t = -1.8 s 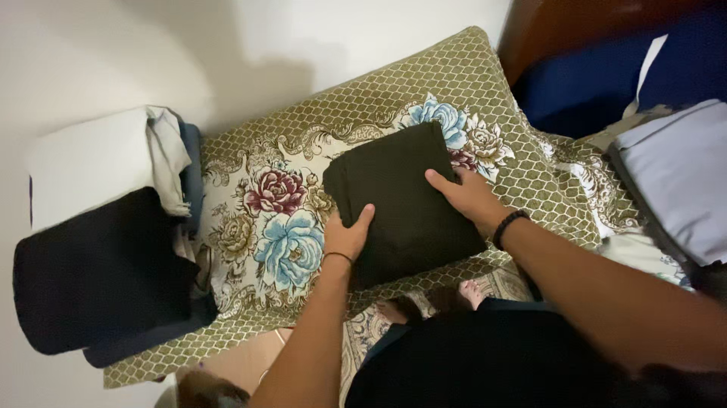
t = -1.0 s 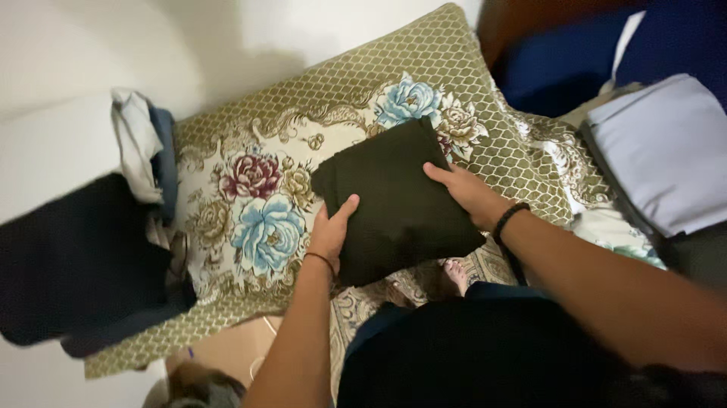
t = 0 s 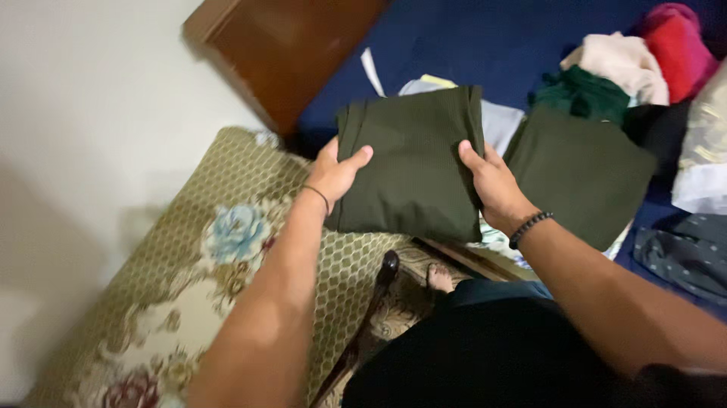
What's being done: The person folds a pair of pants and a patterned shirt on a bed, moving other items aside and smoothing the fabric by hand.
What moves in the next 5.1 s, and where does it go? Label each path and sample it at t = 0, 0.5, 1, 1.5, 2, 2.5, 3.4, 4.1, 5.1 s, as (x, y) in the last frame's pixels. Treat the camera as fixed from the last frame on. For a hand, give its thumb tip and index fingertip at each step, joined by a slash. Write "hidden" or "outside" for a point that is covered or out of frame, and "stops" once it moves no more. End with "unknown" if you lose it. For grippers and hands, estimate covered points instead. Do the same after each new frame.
folded olive green pants: (409, 162) (456, 131) (425, 156) stops
left hand: (368, 150)/(364, 138) (414, 152)/(406, 121) (397, 124)/(398, 125) (371, 147)/(373, 148) (371, 214)/(375, 215) (368, 236)/(370, 240) (540, 214)/(536, 216) (577, 195)/(571, 200) (653, 241)/(649, 250)
right hand: (462, 142)/(451, 136) (495, 166)/(514, 152) (445, 119)/(441, 124) (412, 138)/(407, 149) (401, 227)/(400, 234) (391, 297)/(387, 310) (607, 234)/(598, 240) (625, 232)/(609, 231) outside

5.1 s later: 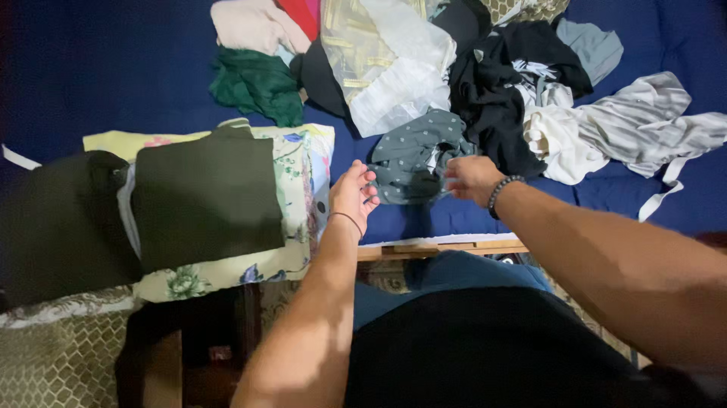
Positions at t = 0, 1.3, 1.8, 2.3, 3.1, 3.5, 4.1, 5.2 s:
gray patterned short-sleeve shirt: (418, 159) (419, 162) (397, 178) (372, 207) (349, 250) (316, 318) outside outside
left hand: (358, 163)/(365, 168) (373, 172)/(378, 177) (379, 178)/(381, 167) (362, 164)/(367, 171) (344, 248)/(351, 251) (273, 308)/(281, 300) outside outside
right hand: (449, 164)/(448, 167) (439, 132)/(431, 152) (390, 146)/(386, 156) (381, 171)/(372, 172) (307, 212)/(316, 227) (295, 315)/(314, 293) outside outside

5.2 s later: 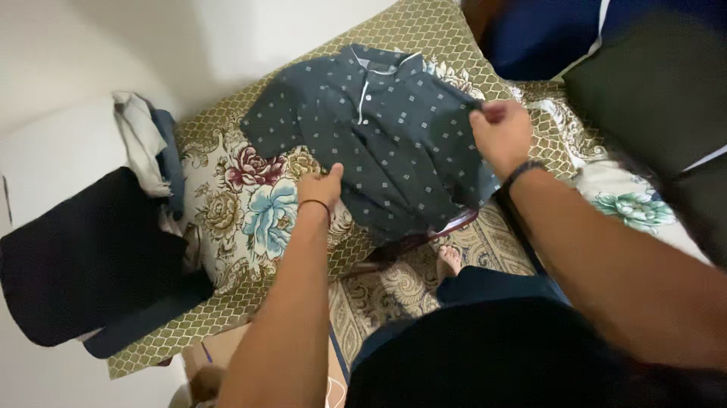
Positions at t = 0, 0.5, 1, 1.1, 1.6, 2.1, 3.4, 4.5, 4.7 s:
gray patterned short-sleeve shirt: (381, 142) (375, 146) (401, 172) (402, 171) (384, 188) (386, 196) (382, 203) (383, 207) (382, 198)
left hand: (340, 165)/(332, 183) (360, 170)/(349, 179) (374, 227)/(362, 238) (373, 233)/(358, 240) (375, 155)/(370, 154) (372, 154)/(369, 156) (368, 158)/(369, 169) (374, 158)/(366, 165) (376, 172)/(367, 175)
right hand: (474, 110)/(484, 111) (482, 124)/(489, 122) (520, 77)/(528, 78) (524, 79)/(531, 74) (395, 143)/(396, 141) (381, 155)/(379, 149) (377, 156)/(378, 158) (380, 149)/(380, 159) (389, 143)/(385, 151)

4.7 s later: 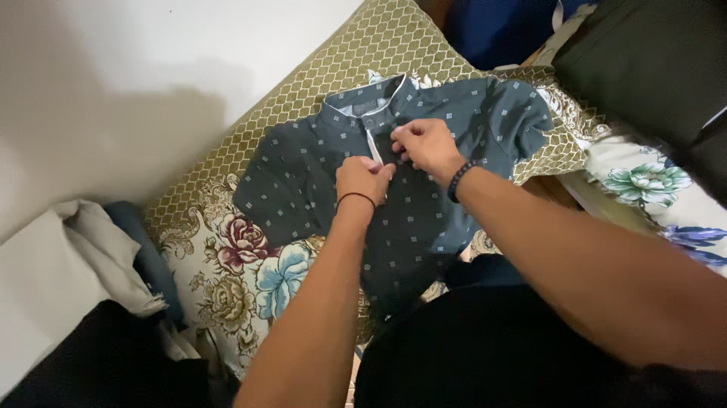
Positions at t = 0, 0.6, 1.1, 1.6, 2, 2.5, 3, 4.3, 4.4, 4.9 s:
gray patterned short-sleeve shirt: (398, 195) (393, 184) (393, 184) (394, 183) (398, 179) (397, 178) (393, 174) (386, 176) (388, 178) (409, 172)
left hand: (386, 167)/(377, 172) (377, 163)/(381, 168) (374, 164)/(381, 169) (379, 160)/(383, 159) (378, 158)/(388, 153) (389, 160)/(384, 152) (385, 117)/(375, 120) (389, 82)/(374, 78) (392, 78)/(376, 70) (519, 58)/(536, 26)
right hand: (397, 132)/(393, 141) (387, 168)/(392, 163) (392, 161)/(396, 159) (393, 167)/(393, 162) (387, 163)/(402, 160) (396, 153)/(407, 152) (433, 102)/(431, 122) (560, 81)/(553, 92) (547, 103)/(544, 129) (567, 96)/(568, 95)

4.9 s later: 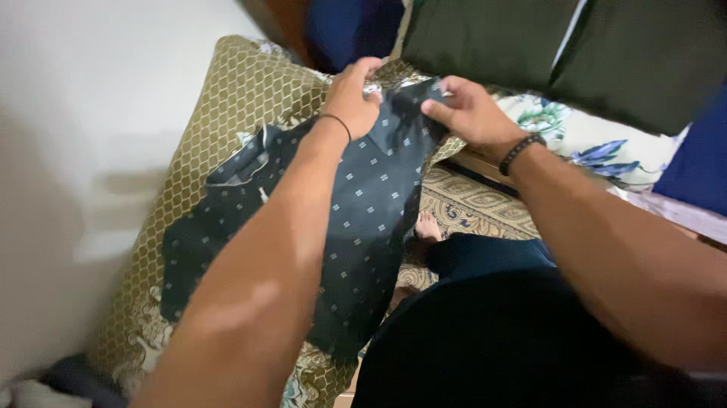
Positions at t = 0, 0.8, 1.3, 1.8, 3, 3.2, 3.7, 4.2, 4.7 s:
gray patterned short-sleeve shirt: (335, 221) (340, 220) (334, 222) (331, 219) (307, 246) (314, 249) (318, 248) (313, 249) (309, 254)
left hand: (378, 89)/(377, 61) (397, 107)/(392, 102) (393, 96)/(389, 97) (403, 108)/(397, 94) (322, 190)/(323, 185) (335, 168)/(317, 159) (337, 216)/(338, 200) (306, 214)/(310, 206) (315, 182)/(305, 187)
right hand: (426, 107)/(429, 104) (422, 153)/(429, 169) (430, 189)/(420, 185) (435, 150)/(422, 166) (384, 223)/(402, 218) (395, 193)/(408, 202) (389, 226)/(406, 215) (392, 233)/(408, 233) (391, 209)/(399, 220)

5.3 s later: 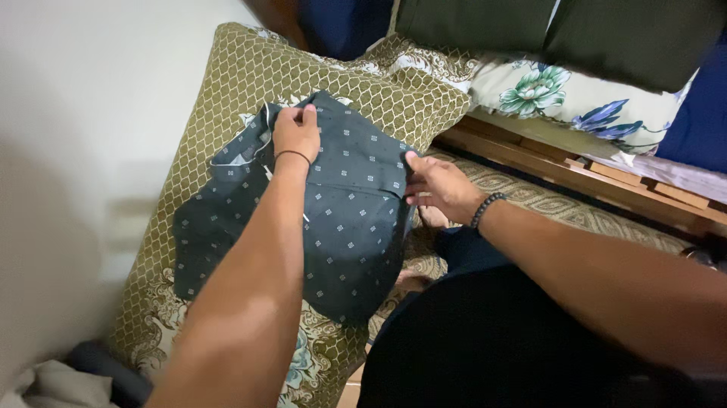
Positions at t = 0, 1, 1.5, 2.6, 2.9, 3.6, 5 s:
gray patterned short-sleeve shirt: (318, 213) (319, 209) (323, 213) (295, 199) (295, 199) (317, 199) (294, 236)
left hand: (311, 108)/(305, 117) (327, 113)/(310, 115) (316, 101)/(312, 108) (310, 227)/(290, 213) (302, 243)/(285, 235) (259, 246)/(247, 260) (294, 257)/(300, 255)
right hand: (410, 156)/(407, 174) (425, 144)/(422, 165) (428, 155)/(424, 169) (339, 192)/(334, 137) (339, 186)/(334, 137) (371, 127)/(376, 83) (225, 152)/(228, 163)

